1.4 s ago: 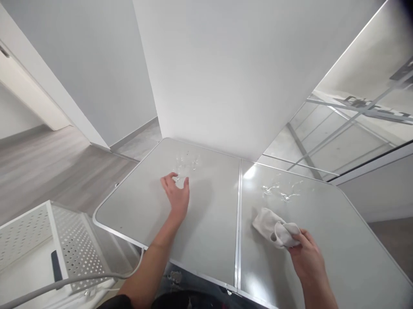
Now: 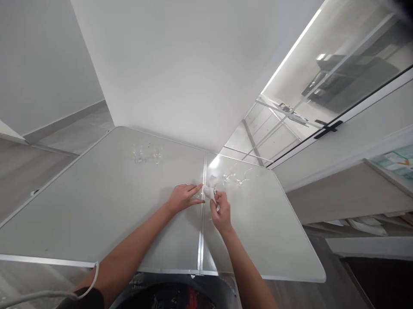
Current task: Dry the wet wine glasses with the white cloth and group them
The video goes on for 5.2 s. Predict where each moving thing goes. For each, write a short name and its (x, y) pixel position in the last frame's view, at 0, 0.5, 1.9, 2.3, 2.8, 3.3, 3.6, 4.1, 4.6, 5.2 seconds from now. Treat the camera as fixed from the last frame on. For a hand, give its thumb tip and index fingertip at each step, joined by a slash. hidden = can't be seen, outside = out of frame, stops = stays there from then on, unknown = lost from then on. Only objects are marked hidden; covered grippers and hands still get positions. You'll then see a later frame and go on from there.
white cloth: (210, 192) (205, 197) (207, 196) (203, 192) (202, 196) (210, 191) (206, 199) (208, 195) (215, 187) (222, 182)
left hand: (203, 200)/(203, 187) (201, 203)/(202, 199) (201, 202)/(202, 189) (199, 195)/(200, 187) (196, 195)/(198, 189) (195, 190)/(196, 187) (196, 191)/(191, 197) (200, 196)/(196, 199) (199, 192)/(199, 189) (200, 188)/(198, 191)
right hand: (212, 199)/(215, 197) (214, 211)/(198, 201) (209, 197)/(208, 181) (205, 197)/(202, 179) (203, 195)/(203, 179) (211, 188)/(213, 176) (205, 201)/(203, 184) (207, 198)/(208, 180) (218, 186)/(220, 173) (231, 182)/(230, 174)

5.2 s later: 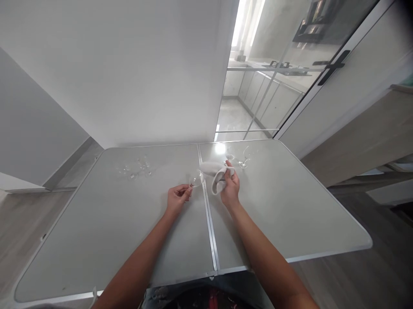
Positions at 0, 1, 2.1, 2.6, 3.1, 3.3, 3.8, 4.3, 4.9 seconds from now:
white cloth: (216, 174) (196, 177) (202, 187) (196, 193) (195, 202) (194, 207) (193, 198) (193, 202) (192, 195)
clear wine glass: (195, 182) (195, 186) (198, 179) (199, 183) (194, 184) (192, 185) (187, 189) (187, 187) (184, 187)
left hand: (193, 188)/(193, 191) (196, 196)/(195, 200) (197, 188)/(198, 195) (203, 194)/(201, 196) (185, 183)/(192, 178) (188, 185)/(192, 178) (190, 190)/(184, 176) (185, 189)/(183, 175) (186, 190)/(181, 175)
right hand: (224, 171)/(223, 162) (200, 191)/(192, 185) (204, 180)/(201, 178) (197, 188)/(198, 177) unknown

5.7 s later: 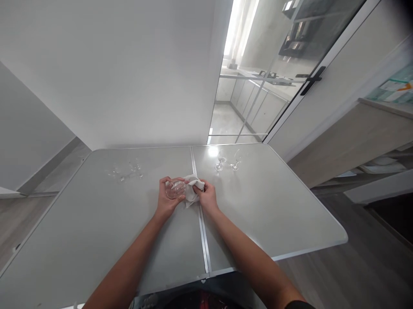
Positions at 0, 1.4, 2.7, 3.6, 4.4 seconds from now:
white cloth: (192, 190) (201, 200) (253, 177) (232, 180) (168, 181)
clear wine glass: (177, 188) (174, 184) (256, 160) (252, 162) (252, 162)
clear wine glass: (136, 168) (136, 168) (136, 168) (136, 168) (158, 169)
left hand: (185, 196)/(172, 183) (182, 188)/(167, 177) (191, 195)/(193, 202) (181, 188)/(185, 198) (160, 182)/(165, 180)
right hand: (193, 186)/(194, 181) (201, 190)/(197, 188) (250, 164)/(252, 167) (228, 176)/(229, 172) (156, 170)/(160, 172)

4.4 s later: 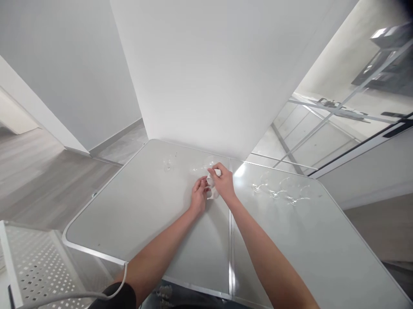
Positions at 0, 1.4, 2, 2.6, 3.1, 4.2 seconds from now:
white cloth: (214, 182) (241, 194) (243, 194) (227, 197) (234, 204) (239, 202)
clear wine glass: (204, 168) (217, 188) (220, 191) (214, 187) (221, 192) (228, 193)
left hand: (204, 180)/(207, 180) (218, 187)/(218, 183) (222, 190)/(222, 189) (216, 185)/(218, 189) (224, 192)/(225, 186) (223, 190)/(227, 187)
right hand: (207, 168)/(208, 172) (245, 193)/(245, 198) (246, 190)/(242, 196) (222, 206)/(225, 187) (237, 195)/(238, 182) (238, 196)/(245, 185)

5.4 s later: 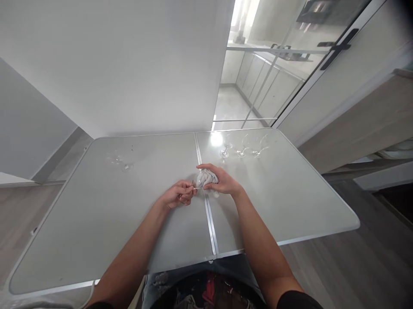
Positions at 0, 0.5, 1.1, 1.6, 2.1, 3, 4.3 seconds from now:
white cloth: (207, 179) (223, 163) (198, 169) (204, 175) (199, 178) (190, 183) (192, 185)
clear wine glass: (201, 182) (202, 172) (192, 169) (202, 179) (199, 171) (183, 173) (181, 172)
left hand: (196, 187)/(195, 195) (198, 183)/(193, 192) (192, 175)/(192, 185) (198, 189)/(194, 192) (198, 181)/(196, 189) (190, 180)/(184, 170) (182, 176)/(178, 164)
right hand: (204, 188)/(199, 168) (222, 159)/(226, 152) (195, 173)/(195, 161) (202, 170)/(202, 175) unknown

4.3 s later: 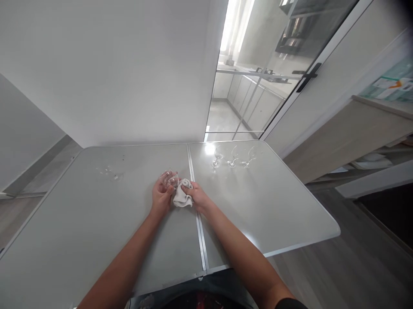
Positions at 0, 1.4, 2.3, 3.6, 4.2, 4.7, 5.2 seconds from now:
white cloth: (183, 195) (188, 188) (190, 186) (234, 189) (236, 191) (141, 204) (116, 171)
clear wine glass: (172, 182) (170, 187) (166, 186) (227, 174) stops
left hand: (173, 186)/(169, 174) (181, 187)/(175, 185) (180, 184)/(173, 183) (179, 185)/(180, 185) (174, 183)/(178, 186) unknown
right hand: (181, 184)/(179, 186) (182, 184)/(184, 181) (182, 184)/(186, 184) (231, 180)/(229, 184) (231, 184)/(234, 182) (139, 202)/(141, 197) (111, 170)/(115, 173)

